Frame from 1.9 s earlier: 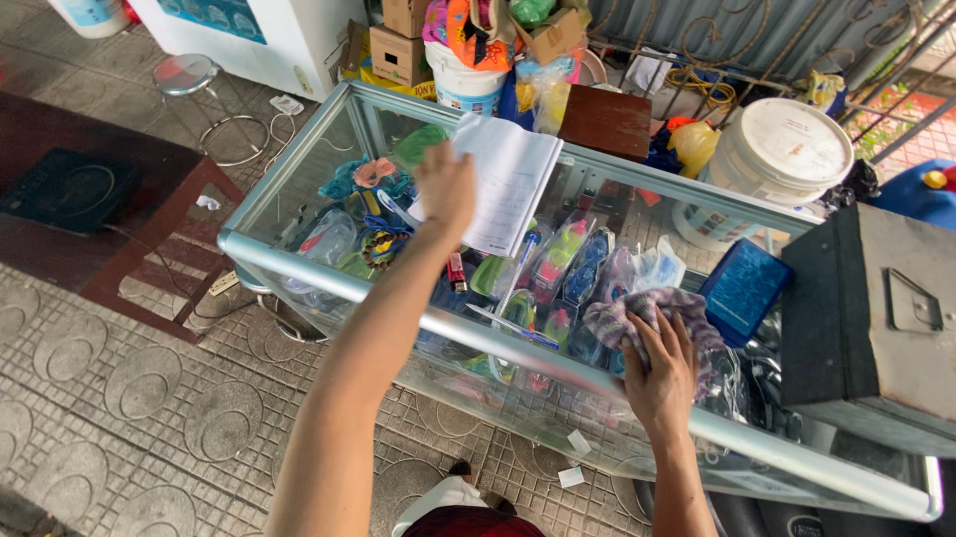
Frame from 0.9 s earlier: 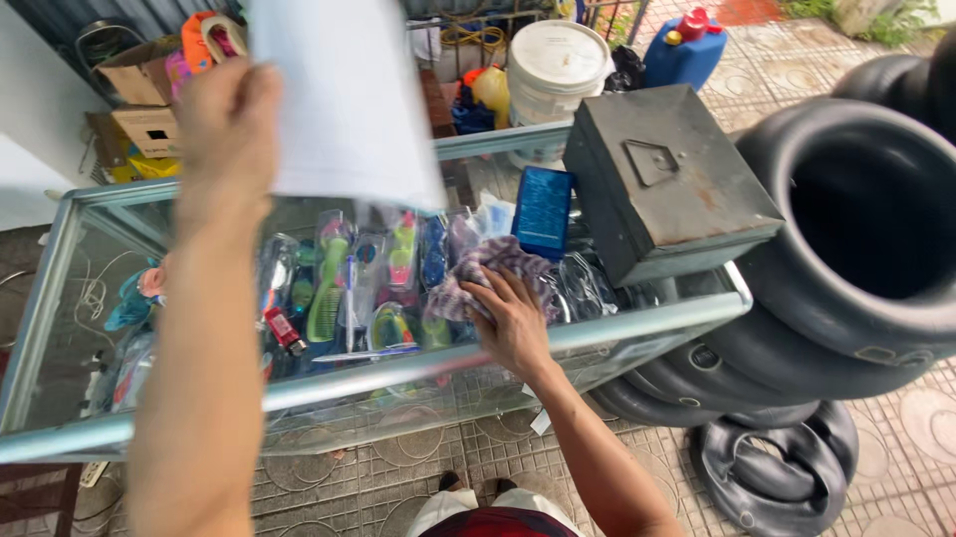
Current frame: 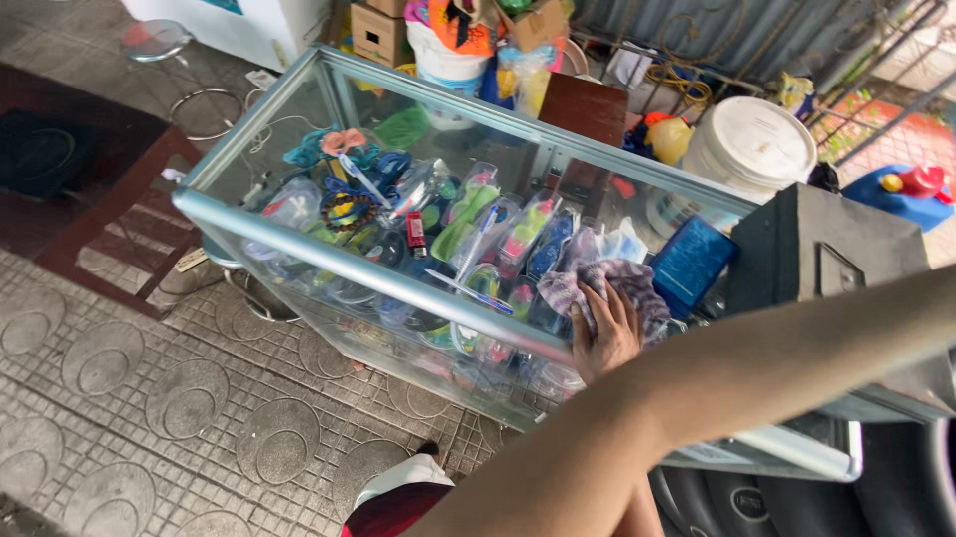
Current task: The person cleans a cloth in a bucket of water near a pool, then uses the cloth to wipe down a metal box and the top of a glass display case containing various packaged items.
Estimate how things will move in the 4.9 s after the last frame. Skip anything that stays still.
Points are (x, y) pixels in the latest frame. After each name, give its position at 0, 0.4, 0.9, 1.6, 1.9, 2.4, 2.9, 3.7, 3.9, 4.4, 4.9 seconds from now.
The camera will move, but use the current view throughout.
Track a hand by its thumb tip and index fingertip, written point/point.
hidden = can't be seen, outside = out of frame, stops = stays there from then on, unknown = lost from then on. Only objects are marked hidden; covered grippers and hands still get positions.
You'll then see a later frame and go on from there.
white paper notebook: (826, 225) (902, 278) (847, 267) stops
purple striped cloth: (603, 295) (603, 297) (607, 298) (653, 319) (770, 371) (843, 453) (778, 392) (813, 436) (821, 460) (803, 453) (774, 407)
beaded bracelet bundle with pen: (351, 201) (351, 201) (351, 201) (351, 201) (351, 201) (351, 201) (351, 201) (397, 188) (566, 193) (645, 254) (720, 313)
red lighter: (417, 234) (417, 234) (417, 234) (417, 234) (417, 234) (417, 234) (417, 234) (417, 234) (417, 234) (417, 234) (453, 247)
blue and white pen: (478, 243) (478, 243) (478, 243) (490, 288) (489, 288) (591, 306) (700, 326) (700, 326) (700, 326) hidden hidden
white pen with blue cap: (469, 291) (469, 291) (469, 291) (469, 291) (485, 294) (592, 315) (703, 337) (703, 337) (703, 337) hidden hidden
left hand: (951, 197)/(943, 213) (866, 238)/(856, 253) (637, 226)/(623, 211) (468, 287)/(467, 278) (467, 288)/(468, 281) (718, 348)/(717, 350) (481, 229)/(495, 213) (395, 186)/(399, 174) (563, 196)/(560, 190) (751, 323)/(734, 293) (467, 235)/(426, 201)
right hand: (574, 307)/(585, 282) (576, 310)/(587, 286) (577, 312)/(588, 287) (679, 330)/(674, 307) (818, 411)/(805, 357) (869, 469)/(858, 415) (812, 398)/(791, 351) (855, 473)/(847, 418) (859, 501)/(853, 444) (846, 485)/(830, 432) (809, 439)/(789, 389)

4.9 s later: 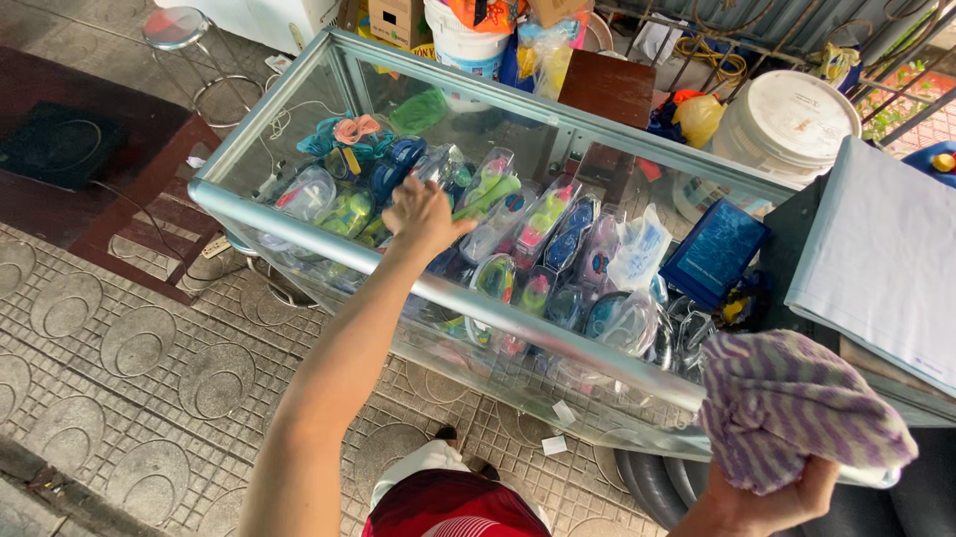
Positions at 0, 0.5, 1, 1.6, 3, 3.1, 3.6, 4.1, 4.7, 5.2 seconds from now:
purple striped cloth: (796, 406) (689, 336) (785, 399) (704, 335) (457, 142) (327, 137) (594, 135) (549, 121) (314, 59) (277, 136)
red lighter: (463, 232) (495, 245) hidden hidden (721, 314) stops
green plastic comb: (487, 197) (617, 225) (749, 254) hidden hidden (698, 243) (698, 243) hidden hidden hidden
left hand: (476, 221)/(433, 186) (500, 215)/(496, 208) (758, 307)/(725, 283) (603, 273)/(609, 253) (225, 132)/(223, 120) (238, 132)/(231, 118) (257, 143)/(246, 132) (253, 142)/(243, 133) (236, 136)/(224, 120) (209, 128)/(175, 96)
right hand: (833, 441)/(814, 387) (744, 357)/(725, 309) (823, 433)/(807, 379) (756, 361)/(742, 310) (428, 181)/(429, 162) (308, 187)/(302, 152) (559, 132)/(581, 97) (539, 144)/(544, 135) (302, 79)/(292, 53) (288, 187)/(251, 150)

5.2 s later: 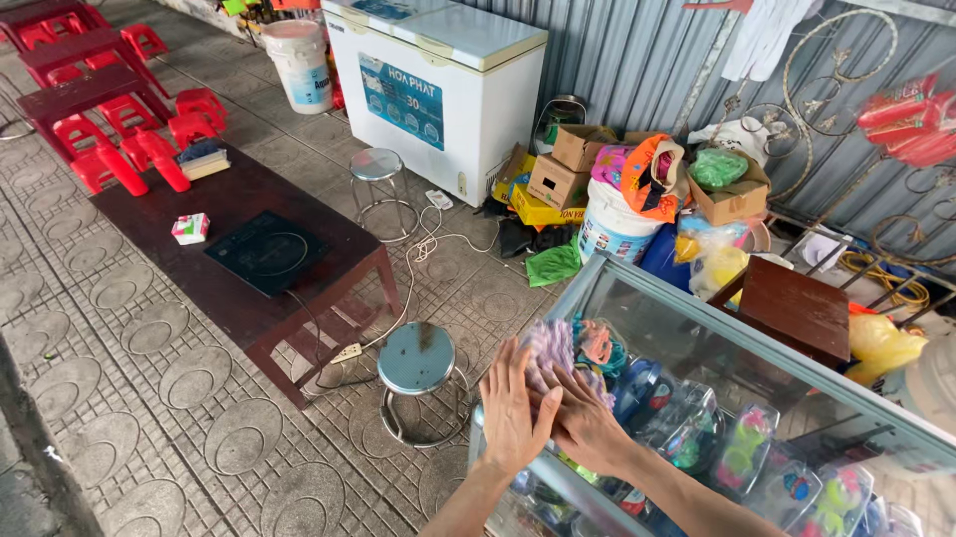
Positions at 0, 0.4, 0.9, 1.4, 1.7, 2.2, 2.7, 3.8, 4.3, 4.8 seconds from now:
purple striped cloth: (560, 365) (585, 296) (576, 406) (579, 453) (583, 457) (648, 520) (510, 427) outside outside outside
left hand: (557, 389)/(524, 344) (554, 400)/(518, 350) (483, 415)/(460, 373) (484, 394)/(480, 368) (490, 394)/(492, 371) (360, 438)/(364, 410) (563, 480)/(568, 455) (610, 529)/(623, 515) outside outside
right hand: (555, 419)/(533, 376) (561, 314)/(557, 287) (570, 456)/(559, 430) (567, 519)/(541, 495) (570, 532)/(533, 491) outside (539, 459)/(521, 420) outside outside outside

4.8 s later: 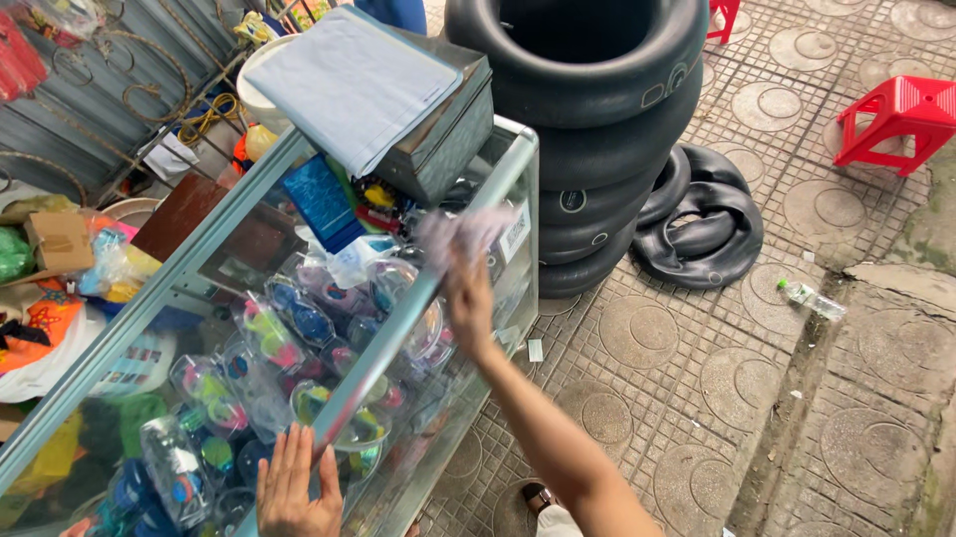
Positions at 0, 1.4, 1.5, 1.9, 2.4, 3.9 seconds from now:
purple striped cloth: (463, 239) (372, 366) (356, 385) (248, 524) outside outside
left hand: (326, 448)/(305, 429) (315, 458)/(298, 440) (313, 458)/(302, 444) outside outside outside
right hand: (453, 275)/(441, 247) (381, 408)/(359, 387) (362, 441)/(337, 424) outside outside outside

